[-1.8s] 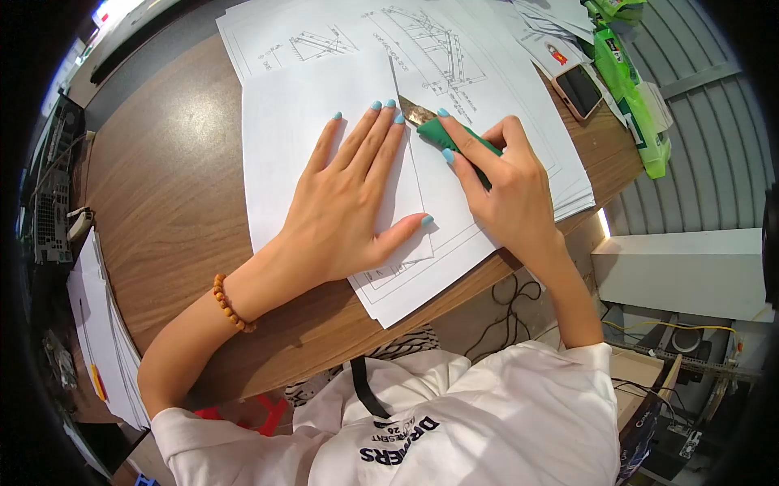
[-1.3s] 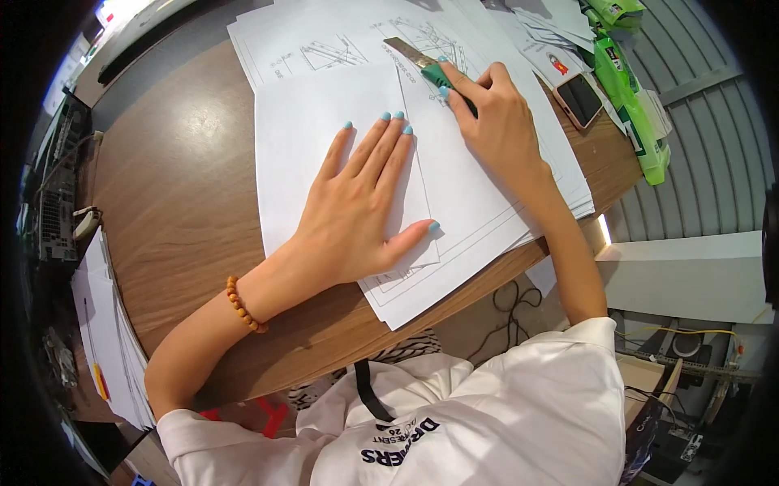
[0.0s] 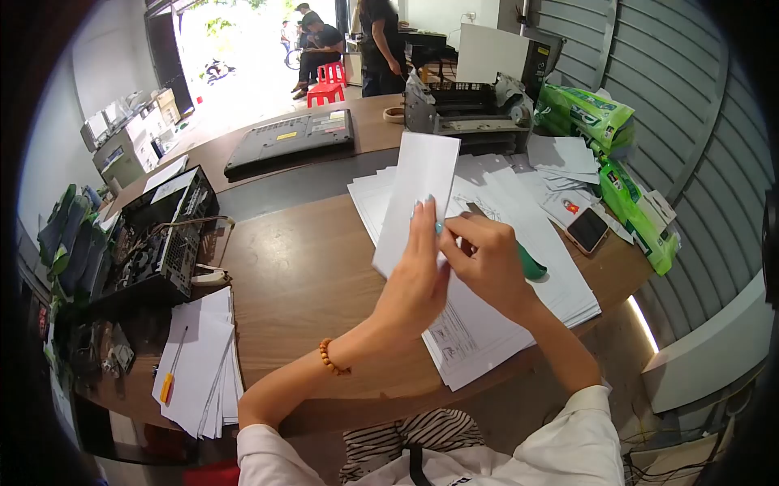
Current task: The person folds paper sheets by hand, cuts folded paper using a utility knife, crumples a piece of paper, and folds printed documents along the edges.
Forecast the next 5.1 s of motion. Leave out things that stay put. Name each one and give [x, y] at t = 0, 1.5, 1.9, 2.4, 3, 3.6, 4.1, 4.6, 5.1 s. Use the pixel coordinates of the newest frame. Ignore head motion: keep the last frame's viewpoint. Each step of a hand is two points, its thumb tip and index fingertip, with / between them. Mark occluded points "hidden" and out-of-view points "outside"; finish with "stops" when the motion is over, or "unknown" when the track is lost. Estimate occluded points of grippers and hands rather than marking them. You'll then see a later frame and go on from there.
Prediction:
white paper half-sheet: [416, 194] [374, 221] [373, 222] [373, 222] [380, 229] [378, 227] [378, 225] [383, 224] [389, 230]
left hand: [449, 269]/[429, 207] [347, 230]/[351, 225] [345, 231]/[348, 229] [344, 229]/[350, 227] [349, 235]/[349, 230] [356, 233]/[360, 228] [355, 232]/[359, 225] [358, 233]/[364, 227] [354, 239]/[359, 233]
right hand: [445, 236]/[450, 241] [605, 223]/[603, 221] [620, 227]/[613, 232] [619, 227]/[613, 230] [611, 230]/[616, 229] [612, 232]/[614, 228] [598, 195]/[605, 182] [441, 229]/[441, 208] [435, 240]/[434, 238]

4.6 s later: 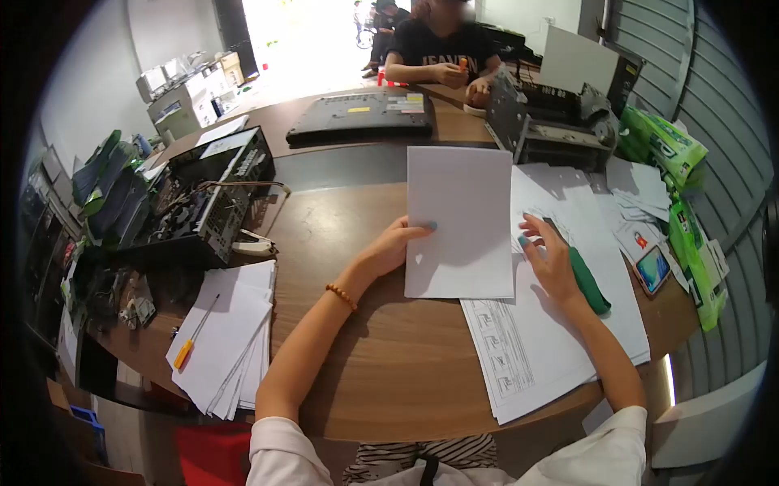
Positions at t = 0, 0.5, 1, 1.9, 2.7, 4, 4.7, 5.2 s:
white paper half-sheet: [460, 224] [464, 231] [470, 233] [474, 233] [501, 207] [488, 222] stops
white paper sheet with printed back: hidden hidden hidden [469, 310] [352, 222] [221, 332] [214, 332] [252, 336]
orange-handled screwdriver: [185, 351] [185, 351] [185, 351] [185, 351] [185, 351] hidden hidden [100, 338]
left hand: [431, 228]/[438, 222] [424, 233]/[429, 227] [433, 226]/[436, 227] [437, 223]/[443, 227] [310, 197]/[307, 198] [159, 353]/[159, 344] [173, 373]/[175, 357] [104, 361]/[100, 355]
right hand: [522, 241]/[525, 218] [512, 252]/[510, 249] [513, 249]/[511, 253] [521, 241]/[520, 248] [542, 225]/[536, 221] [535, 231]/[529, 227] stops

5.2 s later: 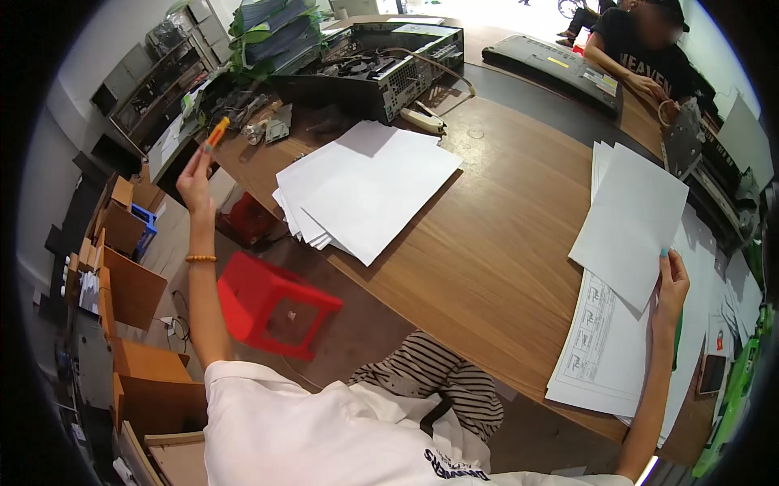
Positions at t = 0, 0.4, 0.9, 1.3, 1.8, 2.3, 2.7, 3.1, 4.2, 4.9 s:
white paper half-sheet: [631, 224] [630, 224] [637, 219] [630, 263] [638, 246] [649, 236] [673, 203] [596, 65] [694, 206] [638, 164]
orange-handled screwdriver: [218, 131] [327, 181] stops
left hand: [208, 153]/[207, 148] [307, 192]/[302, 170] [609, 158]/[601, 155] [624, 222]/[630, 222] [624, 221]/[634, 224] [651, 197]/[650, 219] [683, 252]/[667, 173] [603, 68]/[623, 84] [679, 252]/[707, 162] [666, 156]/[659, 92]
right hand: [664, 252]/[660, 247] [662, 253]/[659, 248] [667, 251]/[663, 246] [684, 252]/[689, 235] [680, 254]/[687, 243] [691, 254]/[679, 232] [687, 243]/[678, 206] [614, 129]/[599, 100] [710, 171]/[702, 159] [637, 153]/[632, 148]

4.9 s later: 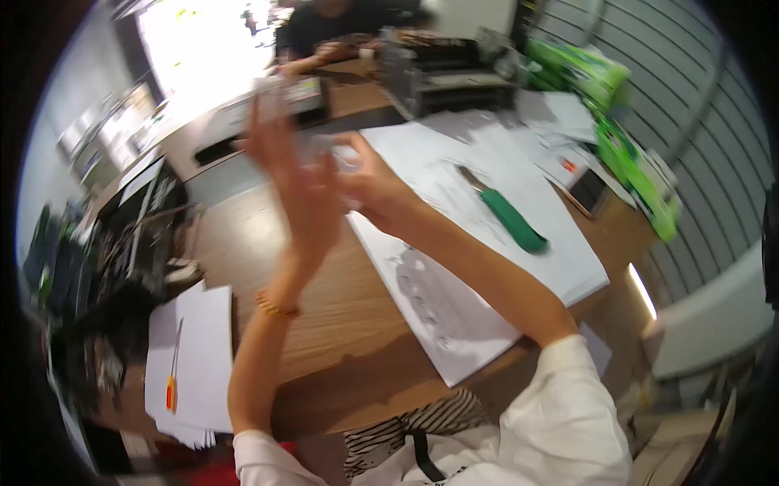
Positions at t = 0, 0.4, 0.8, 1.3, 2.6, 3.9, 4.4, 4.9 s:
white paper half-sheet: [335, 158] [668, 234] [735, 378] [717, 396] hidden hidden hidden hidden
white paper sheet with printed back: [200, 355] [200, 355] [200, 355] [200, 355] [200, 355] [200, 355] [175, 377] [148, 340]
left hand: [329, 143]/[282, 92] [181, 140]/[160, 118] [163, 141]/[153, 123] [199, 124]/[182, 109] [423, 414]/[421, 404] [234, 415]/[204, 384] [182, 405]/[179, 396] [126, 388]/[121, 379]
right hand: [320, 156]/[324, 147] [667, 194]/[661, 179] unknown

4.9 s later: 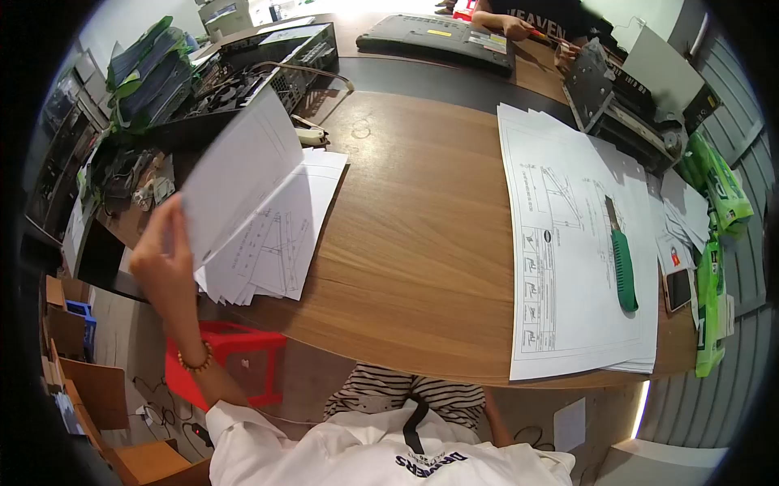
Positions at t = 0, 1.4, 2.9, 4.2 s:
white paper sheet with printed back: [240, 174] [524, 315] [421, 301] [408, 294]
left hand: [178, 210]/[177, 198] [483, 351]/[495, 346] [396, 371]/[401, 362] [357, 344]/[356, 327]
right hand: [467, 401]/[468, 395] [560, 374]/[564, 360] [449, 378]/[443, 364] [462, 361]/[454, 349]

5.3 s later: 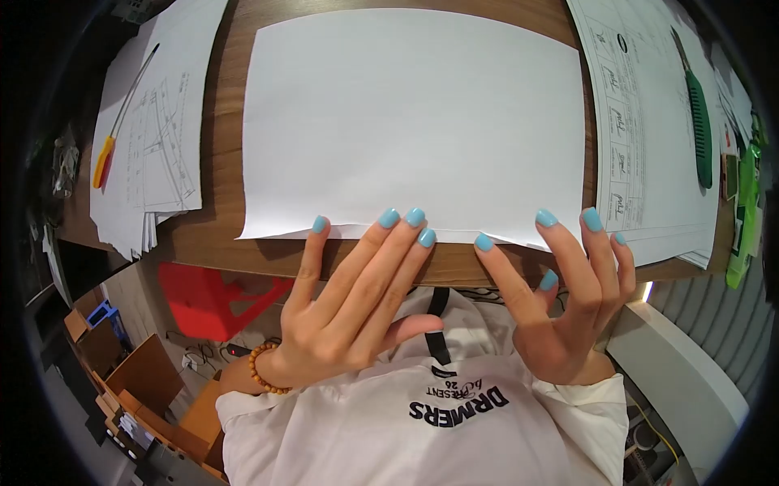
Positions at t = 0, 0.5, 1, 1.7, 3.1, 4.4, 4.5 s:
white paper sheet with printed back: [411, 125] [429, 128] [430, 127] [412, 117] [409, 124] [539, 351] [538, 377]
left hand: [444, 323]/[408, 237] [449, 311]/[413, 235] [444, 306]/[412, 237] [422, 264]/[415, 230] [345, 315]/[287, 251] [229, 460]/[208, 450] [228, 456]/[201, 442]
right hand: [538, 270]/[489, 252] [547, 280]/[533, 249] [536, 297]/[538, 233] [471, 272]/[470, 220] [494, 268]/[480, 218] [619, 351]/[624, 366] [604, 375]/[604, 392]

